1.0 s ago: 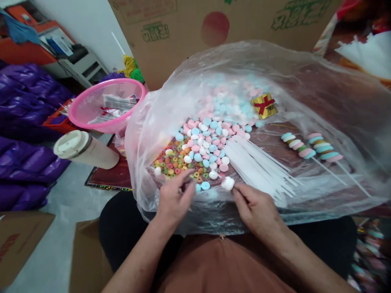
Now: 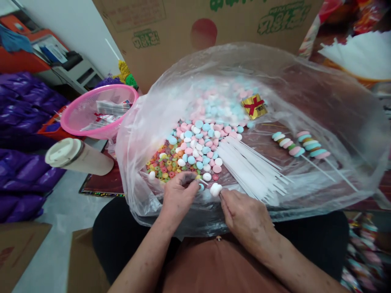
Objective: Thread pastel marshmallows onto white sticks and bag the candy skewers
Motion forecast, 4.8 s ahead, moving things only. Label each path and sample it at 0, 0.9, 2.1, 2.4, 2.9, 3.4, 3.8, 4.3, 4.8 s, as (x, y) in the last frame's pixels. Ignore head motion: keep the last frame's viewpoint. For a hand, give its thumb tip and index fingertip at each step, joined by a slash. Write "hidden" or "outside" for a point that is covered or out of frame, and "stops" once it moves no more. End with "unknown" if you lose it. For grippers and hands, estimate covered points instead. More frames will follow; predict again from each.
white stick skewer with white, blue and pink marshmallows: (216, 190) (210, 168) (204, 168) (203, 169) (212, 191) (217, 194) (216, 194) (212, 187) (202, 197)
blue marshmallow: (201, 187) (191, 177) (204, 181) (203, 181) (191, 175) (196, 180) (197, 181) (203, 183) (196, 188)
white marshmallow: (207, 177) (208, 175) (207, 186) (206, 185) (195, 178) (200, 182) (200, 183) (205, 185) (220, 188)
left hand: (201, 182)/(199, 178) (196, 180)/(196, 176) (201, 183)/(201, 177) (203, 185)/(204, 176) (197, 180)/(193, 173) (199, 185)/(197, 175) (200, 188)/(199, 177) (204, 193)/(197, 175) (199, 181)/(199, 185)
right hand: (226, 198)/(222, 202) (207, 177)/(208, 184) (206, 185)/(212, 188) (205, 183)/(210, 187) (227, 202)/(218, 200) (235, 208)/(229, 210) (234, 209)/(227, 208) (223, 197)/(216, 200) (212, 207)/(206, 216)

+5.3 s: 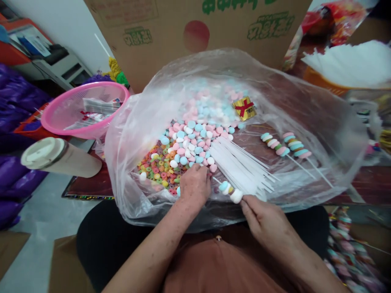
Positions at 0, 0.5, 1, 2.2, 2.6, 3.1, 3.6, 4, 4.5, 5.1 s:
white stick skewer with white, blue and pink marshmallows: (236, 196) (227, 196) (220, 208) (218, 205) (226, 197) (223, 196) (222, 200) (226, 166) (211, 155) (201, 165)
blue marshmallow: (224, 187) (214, 185) (209, 194) (209, 193) (215, 187) (210, 186) (205, 190) (217, 159) (205, 145) (200, 150)
white marshmallow: (227, 190) (217, 189) (212, 197) (211, 196) (217, 190) (213, 189) (208, 191) (220, 161) (207, 149) (201, 154)
pink marshmallow: hidden hidden hidden hidden hidden hidden hidden (214, 167) (207, 167) (198, 172)
left hand: (208, 176)/(209, 177) (206, 179)/(204, 176) (201, 194)/(207, 185) (201, 195)/(207, 189) (193, 184)/(197, 174) (198, 181)/(197, 177) (206, 180)/(207, 179) (200, 166)/(198, 160) (202, 167)/(200, 162) (205, 174)/(201, 166)
right hand: (244, 203)/(241, 210) (234, 203)/(231, 212) (230, 213)/(227, 223) (226, 214)/(222, 221) (227, 203)/(227, 215) (228, 204)/(224, 212) (225, 203)/(222, 214) (226, 176)/(221, 179) (211, 165)/(212, 170) (206, 172)/(210, 179)

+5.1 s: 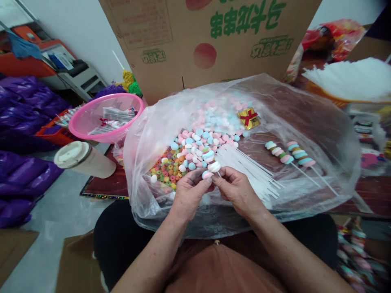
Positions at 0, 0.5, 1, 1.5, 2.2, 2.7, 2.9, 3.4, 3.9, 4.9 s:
white stick skewer with white, blue and pink marshmallows: (214, 166) (227, 194) (227, 195) (218, 192) (219, 187) (270, 166) (289, 159) stops
white stick skewer with blue, pink and white marshmallows: hidden hidden hidden hidden hidden hidden hidden hidden (226, 165) (212, 174)
blue marshmallow: (208, 155) (215, 186) (216, 186) (209, 183) (206, 179) hidden hidden hidden hidden hidden
white marshmallow: (210, 159) (218, 188) (219, 189) (211, 185) (208, 182) hidden hidden hidden hidden hidden
blue marshmallow: (203, 188) (203, 188) (203, 188) (203, 188) (203, 188) (203, 188) (203, 188) (201, 187) (191, 181) (192, 179)
left hand: (214, 177)/(209, 170) (205, 177)/(203, 169) (203, 179)/(203, 169) (201, 180)/(202, 172) (206, 161)/(207, 167) (175, 170)/(171, 167) (190, 190)/(189, 187) (200, 192)/(202, 188) (190, 179)/(190, 175) (199, 185)/(194, 175)
right hand: (214, 175)/(218, 182) (235, 201)/(231, 208) (239, 204)/(235, 212) (225, 199)/(223, 208) (218, 199)/(214, 200) unknown

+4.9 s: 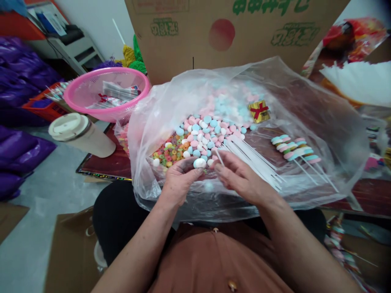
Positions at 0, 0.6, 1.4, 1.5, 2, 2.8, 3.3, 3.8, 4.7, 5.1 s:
white stick skewer with blue, pink and white marshmallows: (221, 160) (214, 173) (212, 173) (231, 169) (224, 177) (219, 182) (220, 180) (218, 180) (219, 149) (212, 149)
blue marshmallow: (199, 164) (200, 164) (211, 172) (229, 168) (222, 176) (217, 181) (218, 179) (216, 179) (218, 148) (211, 147)
white marshmallow: hidden hidden hidden hidden hidden hidden hidden hidden (204, 157) (197, 162)
left hand: (206, 169)/(201, 160) (205, 168)/(201, 159) (205, 178)/(206, 164) (204, 171)/(204, 159) (209, 163)/(207, 164) (205, 176)/(209, 174) (207, 167)/(205, 167) (204, 172)/(206, 170) (206, 157)/(203, 154) (197, 161)/(193, 159)
right hand: (216, 169)/(206, 160) (230, 186)/(217, 171) (222, 182)/(217, 184) (231, 179)/(227, 184) (231, 186)/(228, 190) (226, 188)/(220, 192) (227, 189)/(223, 194) (224, 189)/(218, 193) (224, 156)/(218, 157) (214, 160)/(212, 161)

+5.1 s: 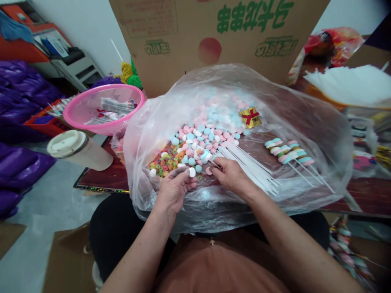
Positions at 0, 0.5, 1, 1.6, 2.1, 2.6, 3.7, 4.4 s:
white stick skewer with blue, pink and white marshmallows: (207, 157) (204, 161) (193, 170) (211, 166) (212, 185) (205, 184) (216, 191) (223, 189)
blue marshmallow: (205, 155) (203, 160) (190, 168) (209, 165) (210, 184) (203, 182) (217, 192) (222, 188)
white marshmallow: (192, 172) (193, 173) (191, 172) (189, 170) (192, 172) (194, 173) hidden (212, 182)
pink marshmallow: (209, 170) (205, 168) (199, 170) (189, 174) (193, 175) (197, 176) hidden (214, 185)
left hand: (192, 170)/(188, 169) (194, 171)/(190, 170) (198, 178)/(195, 171) (196, 172)/(190, 166) (195, 176)/(191, 168) (195, 177)/(192, 170) (213, 175)/(215, 179) (193, 185)/(195, 186)
right hand: (209, 169)/(208, 169) (206, 170)/(205, 172) (201, 180)/(198, 182) (214, 180)/(208, 182) (222, 196)/(215, 198) (214, 195)/(210, 198) (222, 197)/(216, 201) (231, 196)/(227, 197)

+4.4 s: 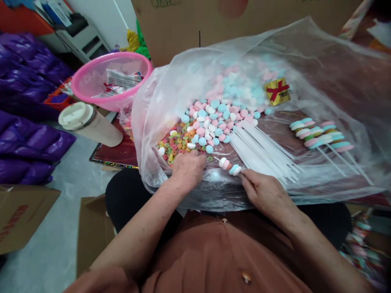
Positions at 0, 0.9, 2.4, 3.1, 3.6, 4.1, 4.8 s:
white stick skewer with blue, pink and white marshmallows: (235, 170) (213, 171) (236, 163) (227, 169) (225, 171) (224, 174) (243, 157)
blue marshmallow: (233, 169) (212, 170) (235, 163) (225, 168) (224, 170) (223, 174) (243, 156)
white marshmallow: (222, 163) (200, 162) (227, 151) (215, 158) (213, 160) (216, 164) (239, 145)
pink marshmallow: (226, 165) (204, 164) (230, 155) (218, 162) (217, 163) (218, 167) (240, 149)
left hand: (202, 164)/(204, 166) (199, 157)/(197, 157) (206, 168)/(211, 165) (206, 149)/(203, 150) (206, 153)/(204, 152) (216, 153)/(211, 155) (211, 152)/(213, 146)
right hand: (243, 178)/(238, 179) (221, 179)/(217, 185) (241, 172)/(238, 179) (234, 175)/(230, 183) (231, 178)/(226, 187) (232, 181)/(225, 188) (240, 166)/(238, 169)

